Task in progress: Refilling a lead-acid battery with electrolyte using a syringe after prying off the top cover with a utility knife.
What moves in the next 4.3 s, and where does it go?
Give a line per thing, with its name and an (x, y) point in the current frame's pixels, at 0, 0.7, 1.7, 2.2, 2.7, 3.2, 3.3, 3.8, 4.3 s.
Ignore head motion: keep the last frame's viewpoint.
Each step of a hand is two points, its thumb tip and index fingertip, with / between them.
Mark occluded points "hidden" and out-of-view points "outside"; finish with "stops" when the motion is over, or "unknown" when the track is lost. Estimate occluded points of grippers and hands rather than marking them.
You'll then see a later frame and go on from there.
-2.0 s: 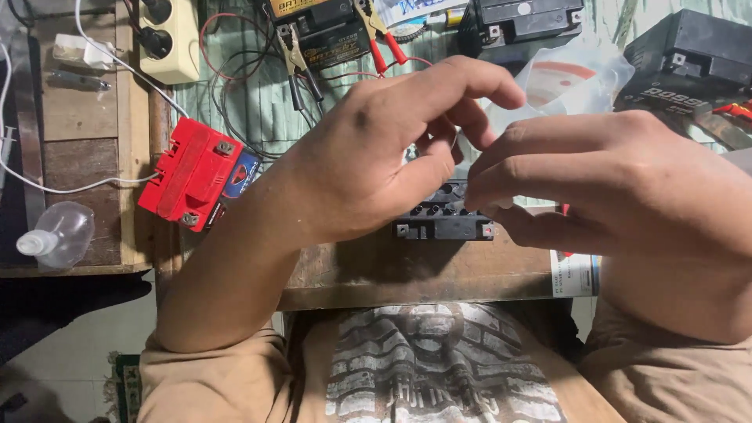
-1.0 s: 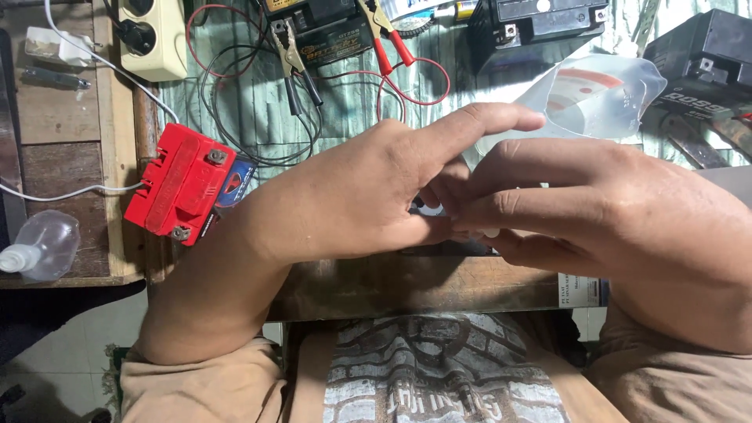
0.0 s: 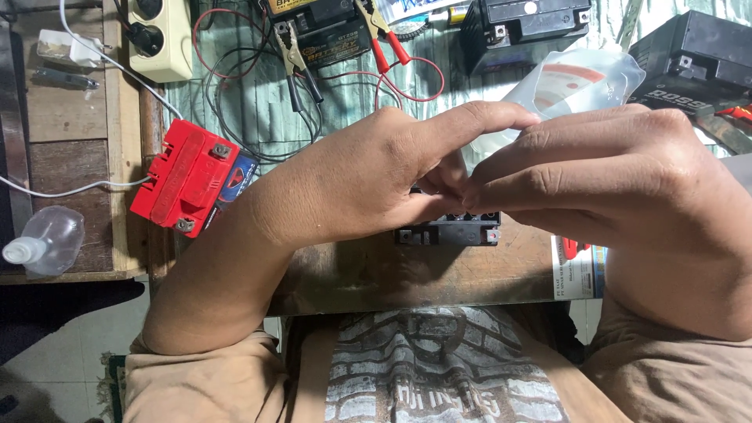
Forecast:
left hand: (465, 211)/(531, 134) (463, 221)/(515, 148) (450, 219)/(481, 176) (446, 217)/(483, 182) (443, 212)/(476, 183) (441, 214)/(472, 180) (440, 213)/(469, 179) (434, 218)/(468, 177) (440, 219)/(467, 172)
right hand: (492, 219)/(467, 202) (491, 224)/(470, 204) (501, 205)/(489, 195) (502, 211)/(488, 193) (501, 206)/(493, 187) (500, 209)/(498, 183) (499, 207)/(500, 180) (498, 203)/(506, 176) (499, 203)/(512, 175)

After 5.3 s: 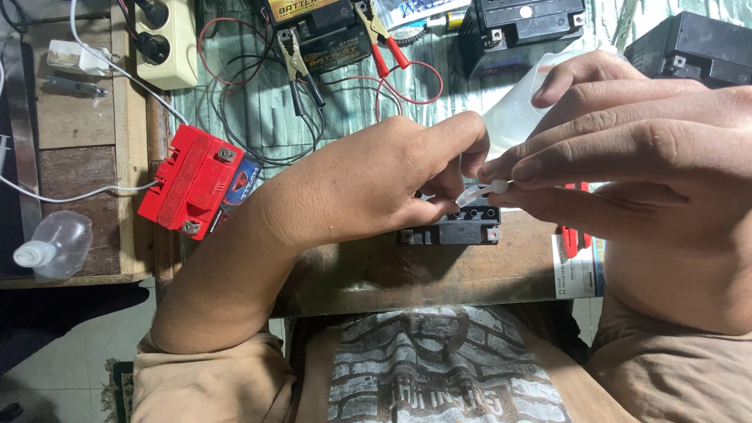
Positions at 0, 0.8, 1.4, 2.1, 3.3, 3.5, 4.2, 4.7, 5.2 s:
thin clear syringe with blue needle hub: (476, 193) (479, 192) (480, 191) (484, 189) (486, 158) (500, 143) (698, 25) (675, 44) (677, 46)
left hand: (438, 212)/(461, 174) (440, 209)/(462, 174) (441, 211)/(464, 175) (441, 209)/(461, 174) (450, 200)/(493, 118) (486, 197)/(506, 80) (459, 393)/(609, 377) (433, 348)/(636, 295) (477, 353)/(656, 253)
right hand: (500, 196)/(531, 166) (503, 197)/(549, 165) (513, 191)/(552, 156) (496, 183)/(530, 192) (467, 210)/(503, 96) (479, 190)/(541, 71) (744, 7)/outside (741, 10)/(722, 14) (728, 16)/(720, 13)

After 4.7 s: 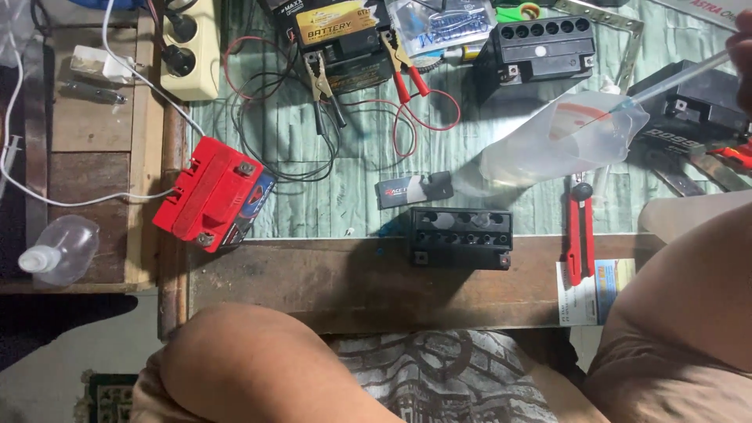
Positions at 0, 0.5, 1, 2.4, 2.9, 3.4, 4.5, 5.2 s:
thin clear syringe with blue needle hub: (664, 87) (669, 90) (669, 94) (661, 91) (637, 159) (610, 240) (552, 239) (552, 239)
wider clear syringe with white plunger: (602, 179) (602, 179) (602, 179) (602, 179) (602, 179) (602, 179) (602, 179) (646, 186)
left hand: (505, 392)/(670, 338) (524, 392)/(683, 297) (516, 204)/(556, 160) (511, 193)/(539, 164) (497, 171)/(524, 150) (523, 175)/(521, 175) (530, 184)/(524, 180) (523, 181)/(524, 183)
right hand: (723, 61)/(706, 63) (714, 67)/(707, 64) (674, 79)/(689, 58) (695, 95)/(693, 53) unknown

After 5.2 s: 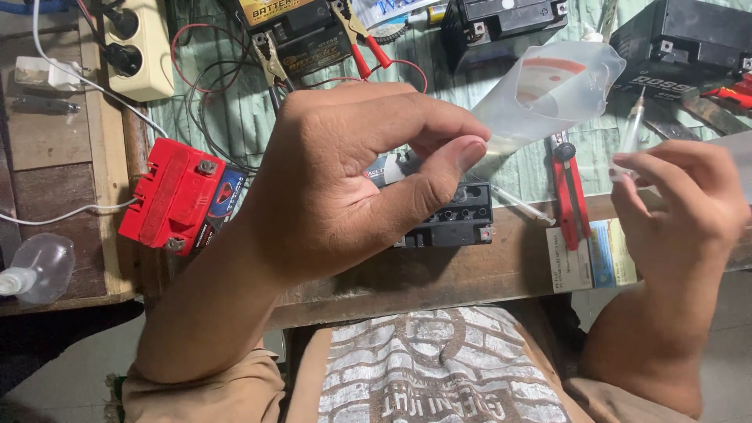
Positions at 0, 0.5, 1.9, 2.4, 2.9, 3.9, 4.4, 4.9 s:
wider clear syringe with white plunger: (629, 139) hidden (427, 263) (428, 278) (423, 299) (414, 303) stops
left hand: (473, 149)/(478, 151) (482, 168)/(485, 161) (418, 212)/(451, 179) (437, 219)/(448, 198) (437, 221)/(450, 205) stops
right hand: (627, 164)/(622, 162) (527, 226)/(565, 209) (449, 220)/(449, 213) (447, 226)/(445, 217) (442, 224)/(454, 205) (442, 219)/(459, 206) (444, 217)/(462, 203) (447, 213)/(463, 202)

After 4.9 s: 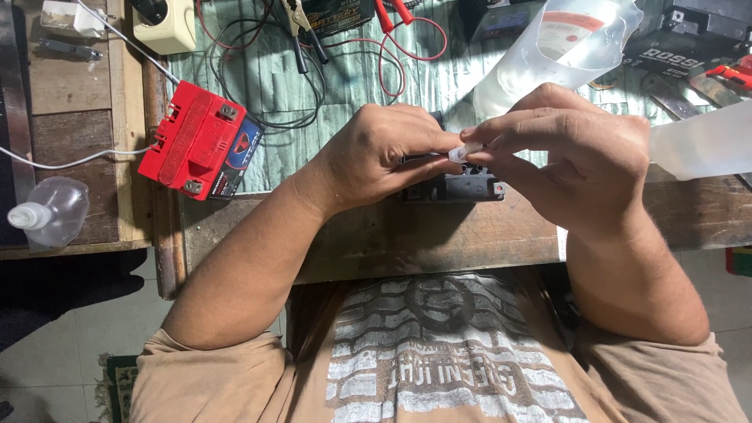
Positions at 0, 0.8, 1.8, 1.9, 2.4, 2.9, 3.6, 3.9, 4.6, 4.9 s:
wider clear syringe with white plunger: (461, 154) (461, 153) (462, 152) (461, 152) (463, 152) (464, 152) (465, 149) stops
left hand: (456, 169)/(464, 150) (457, 169)/(466, 148) (456, 167)/(467, 150) (456, 167)/(467, 150) (455, 167)/(467, 150) (456, 166)/(466, 148) (460, 172)/(459, 154) (442, 162)/(463, 152) (459, 163)/(464, 162) (459, 164)/(472, 159)
right hand: (468, 148)/(486, 133) (471, 148)/(491, 133) (471, 146)/(494, 130) (470, 147)/(494, 130) (470, 148)/(496, 130) (469, 152)/(499, 129) (465, 155)/(480, 141) (464, 151)/(477, 140) (473, 146)/(451, 134) (472, 147)/(453, 129)

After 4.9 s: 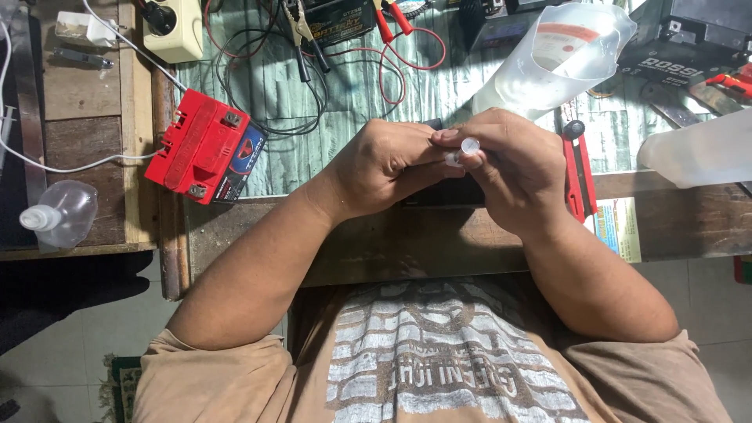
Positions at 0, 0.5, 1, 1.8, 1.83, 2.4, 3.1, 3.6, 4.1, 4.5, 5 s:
left hand: (455, 172)/(467, 167) (456, 175)/(451, 179) (453, 176)/(456, 175) (458, 175)/(472, 163) (457, 175)/(474, 161) (457, 175)/(474, 158) (454, 182)/(470, 160) (453, 183)/(472, 158) (453, 184)/(468, 160) (454, 183)/(465, 162) (454, 184)/(463, 166)
right hand: (467, 155)/(450, 138) (468, 154)/(450, 133) (471, 156)/(452, 132) (470, 150)/(459, 129) (470, 150)/(458, 129) (468, 148)/(457, 127) (470, 146)/(459, 124) stops

